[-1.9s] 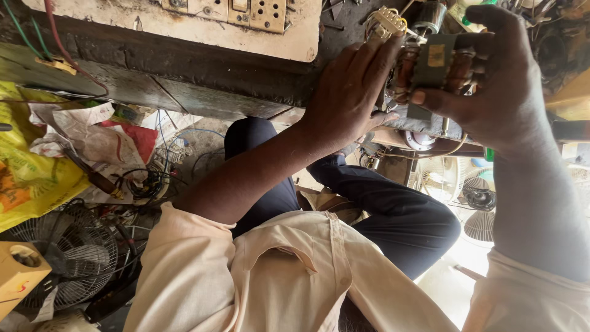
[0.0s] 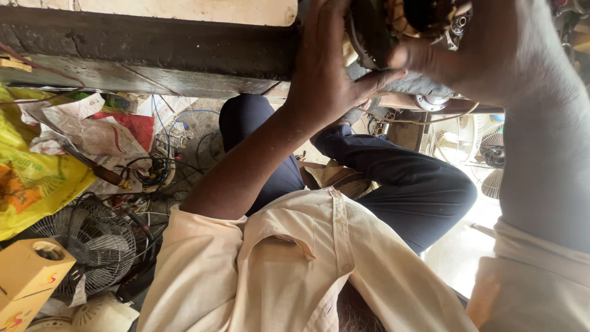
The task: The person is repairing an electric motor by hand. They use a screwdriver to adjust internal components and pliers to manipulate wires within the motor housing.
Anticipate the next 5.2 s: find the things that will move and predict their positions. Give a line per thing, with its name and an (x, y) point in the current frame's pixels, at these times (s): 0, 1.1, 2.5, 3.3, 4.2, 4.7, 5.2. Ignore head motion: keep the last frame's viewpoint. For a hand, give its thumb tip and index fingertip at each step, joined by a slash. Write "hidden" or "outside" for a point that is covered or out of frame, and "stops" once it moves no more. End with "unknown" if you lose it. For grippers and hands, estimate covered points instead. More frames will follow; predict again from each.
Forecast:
motor stator with copper windings: (410, 23) (370, 19) (342, 5) outside outside outside outside
left hand: (401, 78)/outside (371, 81)/outside (351, 73)/outside (313, 34)/outside (332, 24)/outside (325, 44)/outside (348, 43)/outside
right hand: (398, 69)/outside (450, 63)/(518, 1) (373, 69)/(411, 22) (348, 57)/outside (335, 54)/outside (340, 58)/outside (364, 66)/outside

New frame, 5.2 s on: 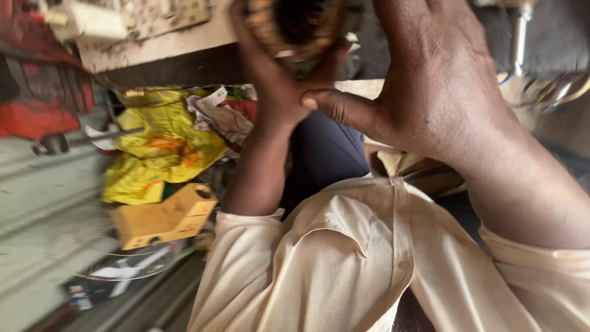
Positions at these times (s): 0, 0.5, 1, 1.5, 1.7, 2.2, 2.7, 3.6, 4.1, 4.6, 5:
motor stator with copper windings: (300, 20) (357, 37) (389, 40) (346, 32) (347, 25) (335, 30) (337, 43) (338, 29) (333, 30) (330, 26) (330, 23)
left hand: (344, 58)/outside (389, 96)/(294, 13) (390, 111)/(311, 24) (382, 92)/(295, 5) (371, 87)/(295, 1) (360, 83)/outside (362, 92)/outside (359, 84)/outside (355, 84)/outside (353, 81)/outside (351, 79)/outside
right hand: (318, 100)/outside (337, 84)/(329, 1) (410, 97)/(421, 18) (344, 83)/outside outside outside outside (427, 3)/outside outside unknown

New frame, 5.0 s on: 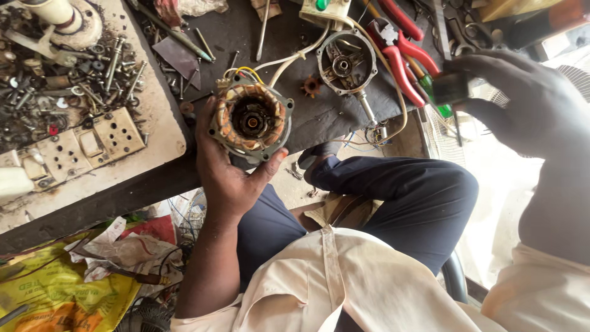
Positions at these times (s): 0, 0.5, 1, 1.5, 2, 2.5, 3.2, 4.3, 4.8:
motor stator with copper windings: (251, 118) (248, 117) (242, 118) (241, 112) (232, 114) (231, 107) (224, 111) stops
rotor with steel shaft: (450, 88) (463, 76) (458, 58) (448, 69) stops
orange finned plastic spacer: (312, 86) (312, 86) (312, 86) (312, 86) (407, 115) (482, 138) (477, 116) (471, 104) (467, 91)
left hand: (282, 152)/(212, 104) (281, 152)/(212, 104) (277, 154)/(204, 107) (275, 150)/(203, 102) (268, 150)/(200, 104) (268, 147)/(200, 100) (262, 149)/(188, 103) (260, 150)/(183, 106) (261, 149)/(183, 106)
right hand: (456, 108)/(454, 61) (473, 85)/(470, 50) (437, 85)/(433, 61) (347, 116)/(321, 97) (371, 134)/(365, 106) (489, 142)/(501, 137) (486, 119)/(488, 108) (460, 111)/(475, 102) (456, 97)/(474, 92)

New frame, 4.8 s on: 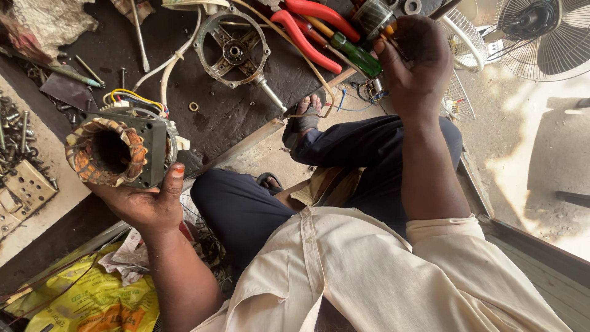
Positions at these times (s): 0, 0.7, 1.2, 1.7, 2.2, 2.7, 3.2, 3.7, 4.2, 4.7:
orange finned plastic spacer: (388, 30) (367, 27) stops
small metal washer: (194, 106) (194, 106) (194, 106) hidden hidden hidden hidden hidden (399, 56) (396, 61)
right hand: (381, 41)/(399, 28) (390, 41)/(418, 16) (203, 134)/(187, 126) (193, 109)/(180, 110) (186, 99)/(187, 97) (181, 108)/(179, 113) (186, 116)/(187, 104) (280, 113)/(277, 105) (400, 62)/(407, 57) (391, 66)/(401, 64)

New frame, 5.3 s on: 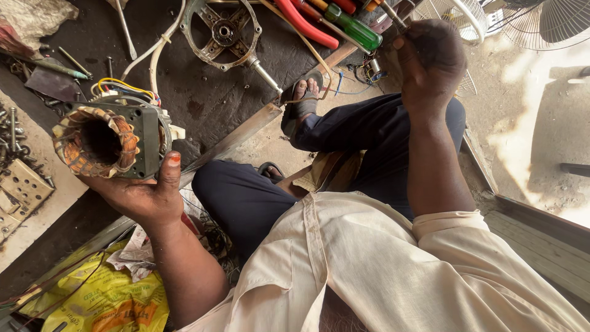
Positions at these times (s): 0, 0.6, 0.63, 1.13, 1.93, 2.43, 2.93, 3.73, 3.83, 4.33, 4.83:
motor stator with copper windings: (112, 140) (112, 139) (111, 140) (115, 139) (107, 141) (112, 144) (150, 138) (188, 117) stops
rotor with steel shaft: (385, 8) (385, 8) (385, 8) (385, 8) (385, 8) (385, 8) outside (244, 71) (236, 76) (211, 96) (214, 107)
orange finned plastic spacer: (373, 4) (373, 4) (373, 4) (373, 4) (373, 4) (373, 4) (333, 16) (257, 39) (248, 51) (223, 71) (224, 80)
left hand: (174, 160)/(78, 152) (172, 160)/(76, 155) (172, 160)/(76, 155) (176, 159)/(77, 155) (173, 157)/(66, 159) (176, 158)/(70, 153) (195, 149)/(88, 142) (221, 147)/(145, 115) (220, 143)/(144, 113) (219, 139)/(143, 113) (221, 137)/(148, 114)
right hand: (399, 38)/(412, 29) (389, 23)/(404, 19) (388, 23)/(402, 18) (373, 14)/(383, 3) outside outside outside outside outside (276, 16)/outside (278, 32)/outside

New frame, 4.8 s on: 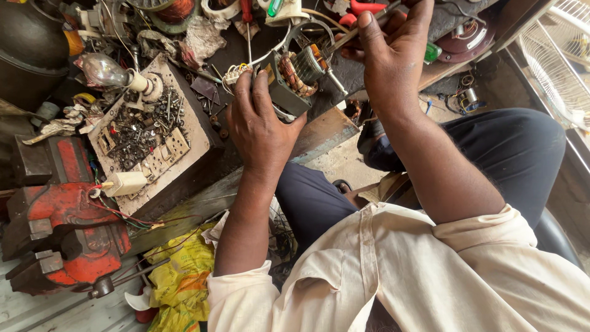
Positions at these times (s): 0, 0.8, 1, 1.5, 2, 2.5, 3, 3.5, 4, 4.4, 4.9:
motor stator with copper windings: (288, 81) (290, 84) (288, 86) (285, 88) (250, 91) (235, 93) (230, 104) (233, 102) (237, 100) (237, 103) (247, 87)
rotor with steel shaft: (308, 66) (311, 70) (309, 73) (296, 77) (237, 85) (196, 97) (172, 115) (196, 107) (200, 107) (207, 106) (230, 78)
orange finned plastic spacer: (317, 55) (319, 61) (317, 63) (297, 75) (235, 85) (191, 98) (166, 118) hidden hidden hidden hidden
left hand: (304, 107)/(262, 71) (305, 113)/(262, 76) (305, 112)/(261, 77) (305, 113)/(257, 80) (285, 110)/(217, 91) (273, 105)/(209, 98) (268, 106)/(203, 106) (277, 105)/(206, 107) (279, 105)/(210, 105) (280, 106)/(210, 106) (287, 105)/(215, 102)
right hand: (366, 17)/outside (367, 27)/outside (365, 28)/(389, 4) (338, 40)/(366, 12) (251, 58)/(256, 35) (210, 72)/(197, 56) (207, 100)/(153, 55) (222, 105)/(211, 92) (224, 105)/(216, 91) (227, 100)/(228, 81) (251, 66)/(264, 48)

